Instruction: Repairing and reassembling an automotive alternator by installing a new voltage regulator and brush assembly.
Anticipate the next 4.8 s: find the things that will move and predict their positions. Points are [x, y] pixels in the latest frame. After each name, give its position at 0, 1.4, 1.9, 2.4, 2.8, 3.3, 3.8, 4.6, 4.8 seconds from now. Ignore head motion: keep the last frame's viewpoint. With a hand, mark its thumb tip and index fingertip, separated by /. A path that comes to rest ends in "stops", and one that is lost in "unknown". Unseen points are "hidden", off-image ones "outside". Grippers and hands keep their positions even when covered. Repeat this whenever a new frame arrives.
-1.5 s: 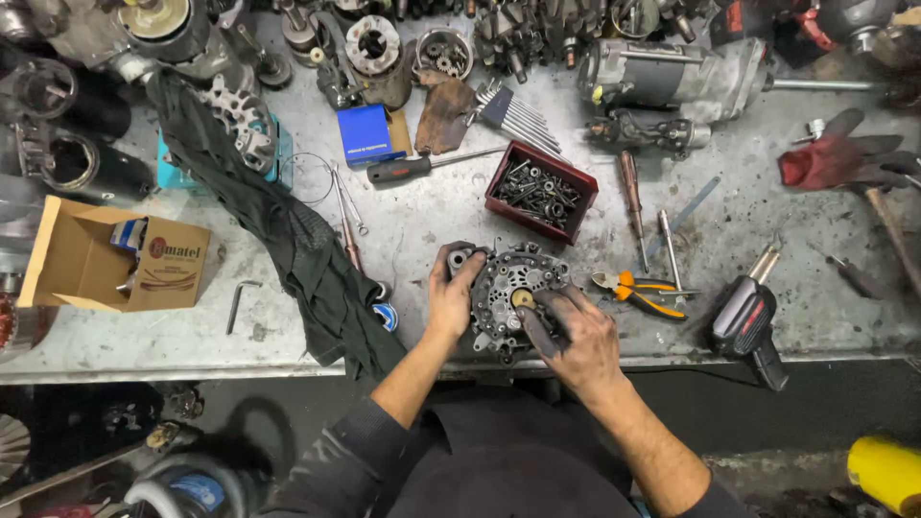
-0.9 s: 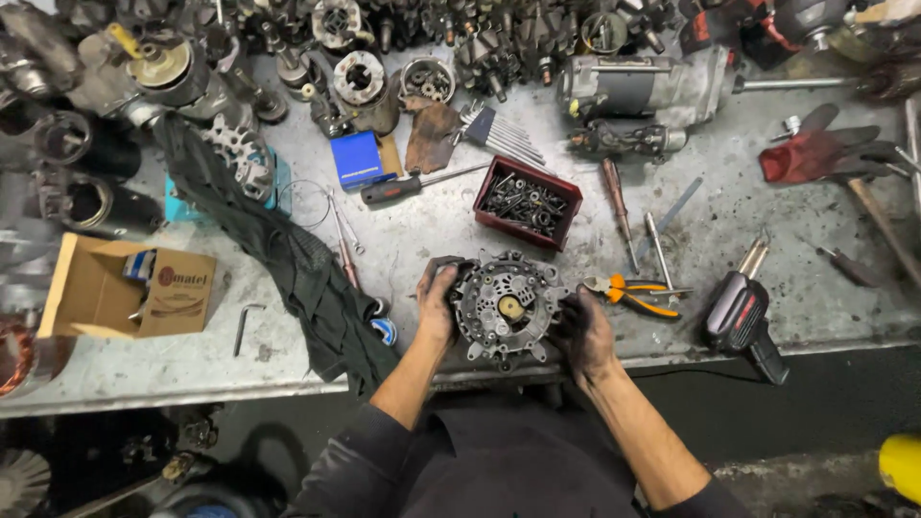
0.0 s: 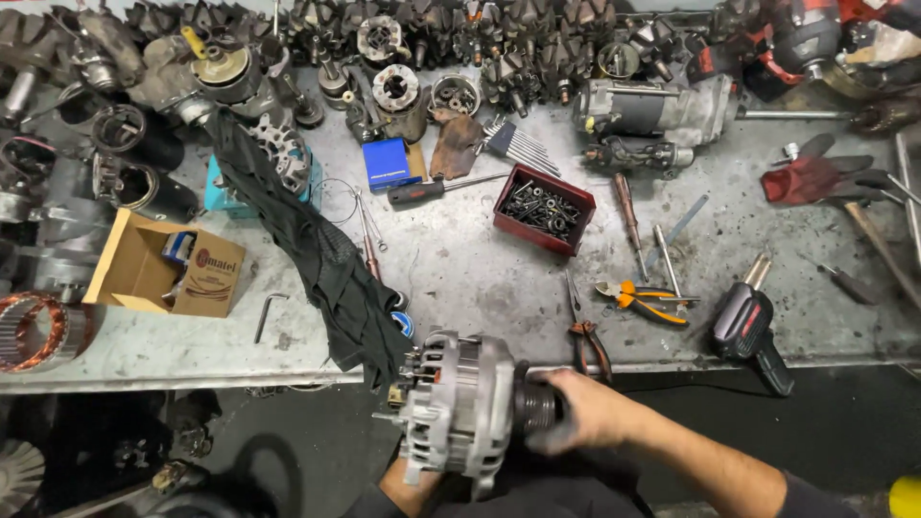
silver automotive alternator: [463, 410] [460, 410] [453, 397] [466, 409] [471, 412] [507, 363] [493, 386] [490, 428] [462, 427]
right hand: [550, 436]/[526, 382] [545, 413]/[536, 409] [581, 402]/[549, 377] [552, 439]/[548, 391] [559, 375]/[544, 397] [578, 348]/[540, 339] [578, 451]/[573, 387] [568, 424]/[542, 417] [588, 390]/[576, 385]

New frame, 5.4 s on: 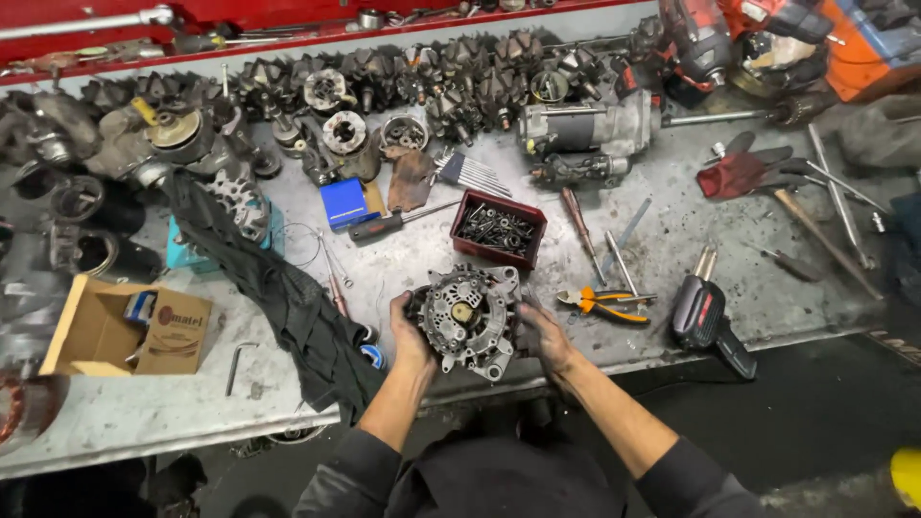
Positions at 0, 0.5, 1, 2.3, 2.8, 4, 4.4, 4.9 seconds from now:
silver automotive alternator: [469, 318] [484, 318] [486, 318] [494, 309] [496, 307] [492, 309] [489, 307] [488, 302]
metal T-handle socket wrench: [622, 266] [617, 251] [621, 251] [485, 296] [469, 308] [500, 310] [467, 307] [491, 307]
left hand: [403, 294]/[431, 288] [429, 278]/[444, 278] [433, 285]/[438, 291] [507, 361]/[499, 278] [504, 360]/[501, 274] [478, 370]/[493, 268] [475, 366]/[506, 279] [493, 365]/[499, 274]
right hand: [520, 309]/[507, 298] [593, 306]/[607, 277] [648, 304]/[651, 280] [524, 330]/[531, 300] [531, 337]/[523, 311] [534, 312]/[566, 321] [506, 328]/[521, 327] [531, 316]/[535, 301]

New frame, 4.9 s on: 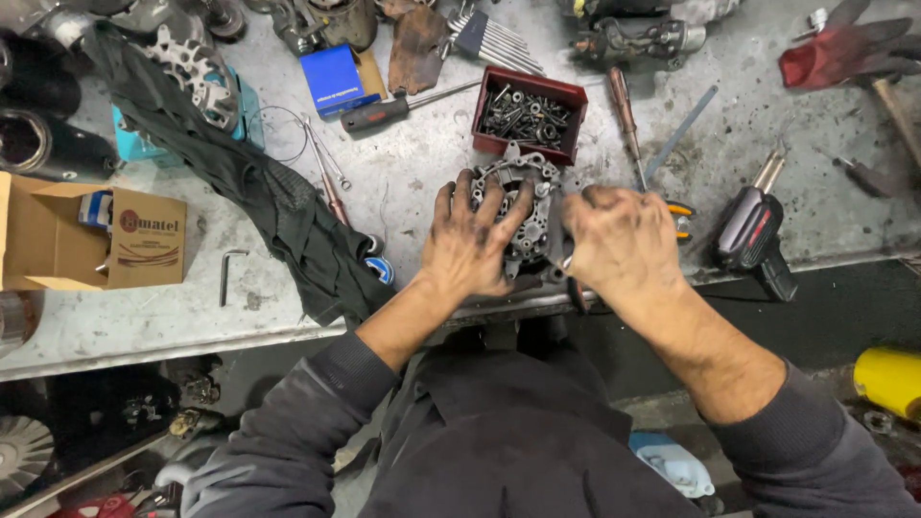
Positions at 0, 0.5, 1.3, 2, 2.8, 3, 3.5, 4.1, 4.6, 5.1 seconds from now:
metal T-handle socket wrench: [567, 262] [671, 247] [581, 270] [680, 235] [551, 322] [566, 319] [601, 315] [651, 308] [557, 316] [552, 281]
left hand: [511, 286]/[531, 183] [506, 291]/[505, 170] [547, 275]/[519, 184] [522, 303]/[505, 195] [470, 274]/[566, 182] [479, 283]/[557, 179] [496, 290]/[549, 171] [497, 290]/[533, 164] [498, 280]/[520, 160] [510, 293]/[548, 179]
right hand: [567, 239]/[574, 221] [640, 189]/[670, 223] [571, 243]/[581, 233] [656, 175]/[678, 203] [541, 289]/[539, 281] [550, 287]/[549, 271] [556, 268]/[555, 250] [608, 250]/[636, 278] [536, 265]/[555, 275] [550, 249]/[558, 244]

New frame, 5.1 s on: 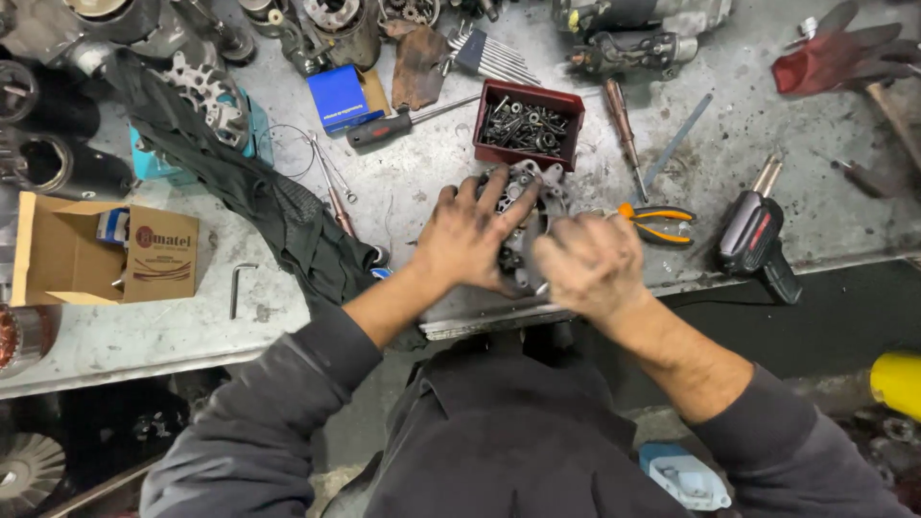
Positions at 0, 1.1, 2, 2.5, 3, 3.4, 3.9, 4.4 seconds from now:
metal T-handle socket wrench: [544, 286] [587, 245] [586, 204] [662, 171] [687, 192] [667, 176] stops
left hand: [508, 300]/[541, 187] [461, 298]/[527, 181] [489, 314]/[512, 192] [512, 276]/[498, 185] [497, 269]/[500, 192] [494, 258]/[483, 201] [521, 287]/[470, 197] [453, 243]/[424, 202]
right hand: [542, 255]/[549, 250] [583, 206]/[592, 214] [567, 182]/[577, 169] [678, 118]/[706, 159] [714, 151]/[727, 164] [678, 152]/[701, 156] [619, 192]/[633, 164] [618, 243]/[614, 246]

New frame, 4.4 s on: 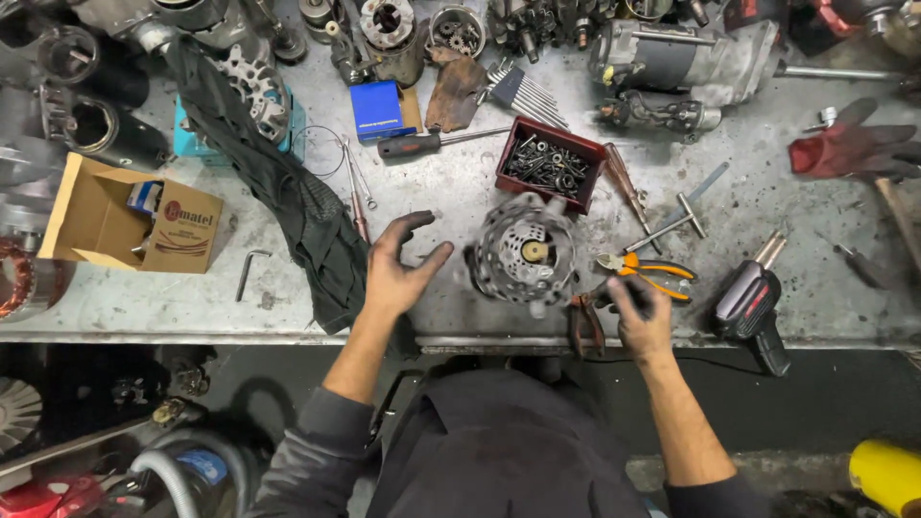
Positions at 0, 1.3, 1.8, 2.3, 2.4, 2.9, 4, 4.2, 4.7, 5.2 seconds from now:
silver automotive alternator: [525, 255] [527, 246] [506, 284] [509, 301] [511, 293] [497, 277] stops
left hand: [454, 258]/[432, 215] [511, 270]/[492, 200] [458, 239]/[435, 213] [458, 275]/[436, 240] [463, 273]/[438, 234] [480, 280]/[442, 223] [500, 284]/[470, 229] [499, 284]/[472, 229] [482, 282]/[474, 231] [494, 282]/[479, 224]
right hand: [610, 283]/[606, 285] [535, 294]/[583, 198] [533, 317]/[539, 229] [547, 332]/[530, 242] [540, 337]/[541, 237] [506, 340]/[536, 236] [530, 269]/[530, 243] [528, 270]/[527, 244] [531, 273]/[532, 247] [530, 274]/[534, 248]

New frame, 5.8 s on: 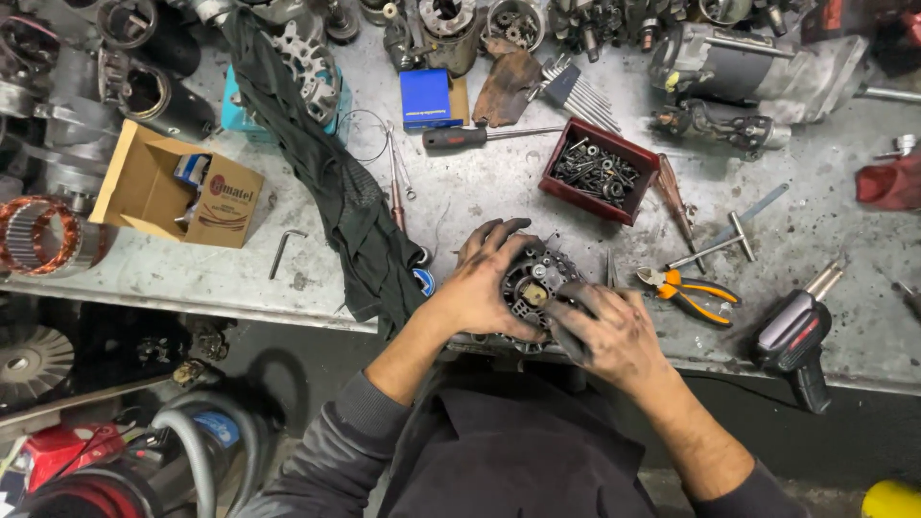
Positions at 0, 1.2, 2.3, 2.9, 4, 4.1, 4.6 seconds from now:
silver automotive alternator: [530, 294] [541, 286] stops
brown wooden-handled screwdriver: [676, 203] [781, 165] [592, 231] [645, 237] [645, 230] [659, 239] [699, 240]
left hand: [532, 339]/[536, 240] [545, 325]/[523, 232] stops
right hand: [555, 329]/[546, 305] [734, 191]/[751, 184] [595, 267]/[588, 234] [581, 278]/[599, 248] [581, 273]/[597, 245] [583, 275]/[603, 249] [597, 271]/[624, 246]

